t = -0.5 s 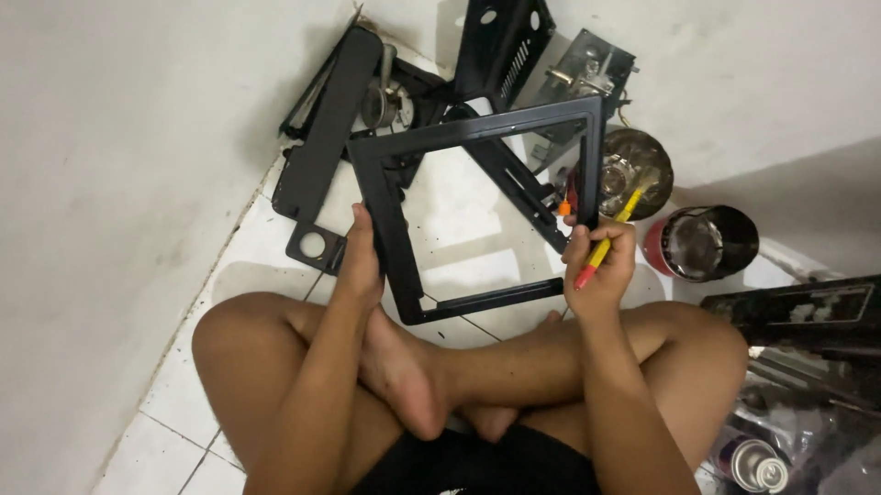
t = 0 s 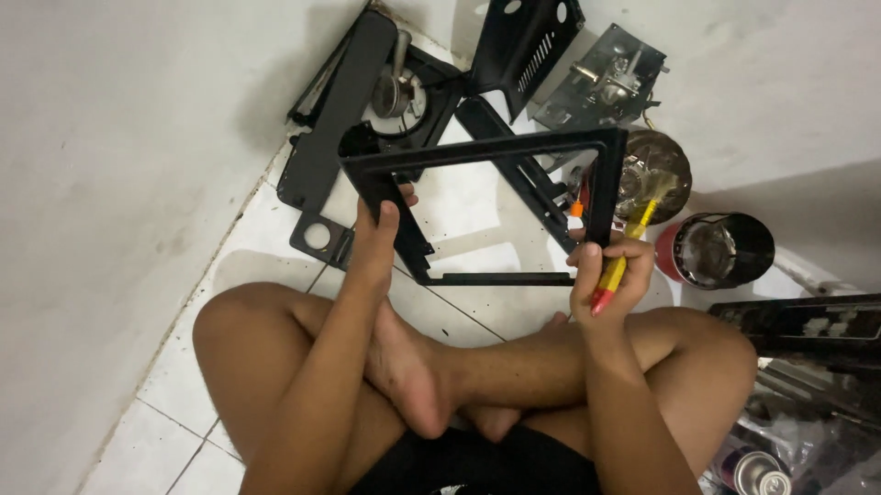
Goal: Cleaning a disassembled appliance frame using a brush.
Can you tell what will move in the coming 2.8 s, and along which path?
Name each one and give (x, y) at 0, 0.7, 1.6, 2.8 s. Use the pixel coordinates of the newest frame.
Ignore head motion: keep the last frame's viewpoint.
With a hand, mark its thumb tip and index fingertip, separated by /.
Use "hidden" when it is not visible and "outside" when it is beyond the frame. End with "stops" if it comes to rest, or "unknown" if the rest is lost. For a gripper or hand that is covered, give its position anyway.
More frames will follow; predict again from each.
black square stove frame: (489, 206) (480, 231) (489, 220) (486, 221)
yellow brush with red tip: (629, 250) (578, 255) (586, 245) (475, 269)
left hand: (384, 198)/(386, 180) (412, 239)/(368, 187) (398, 203)/(364, 150) (382, 190)/(379, 157)
right hand: (596, 240)/(606, 254) (540, 255)/(568, 252) (555, 243)/(573, 240) (464, 270)/(461, 258)

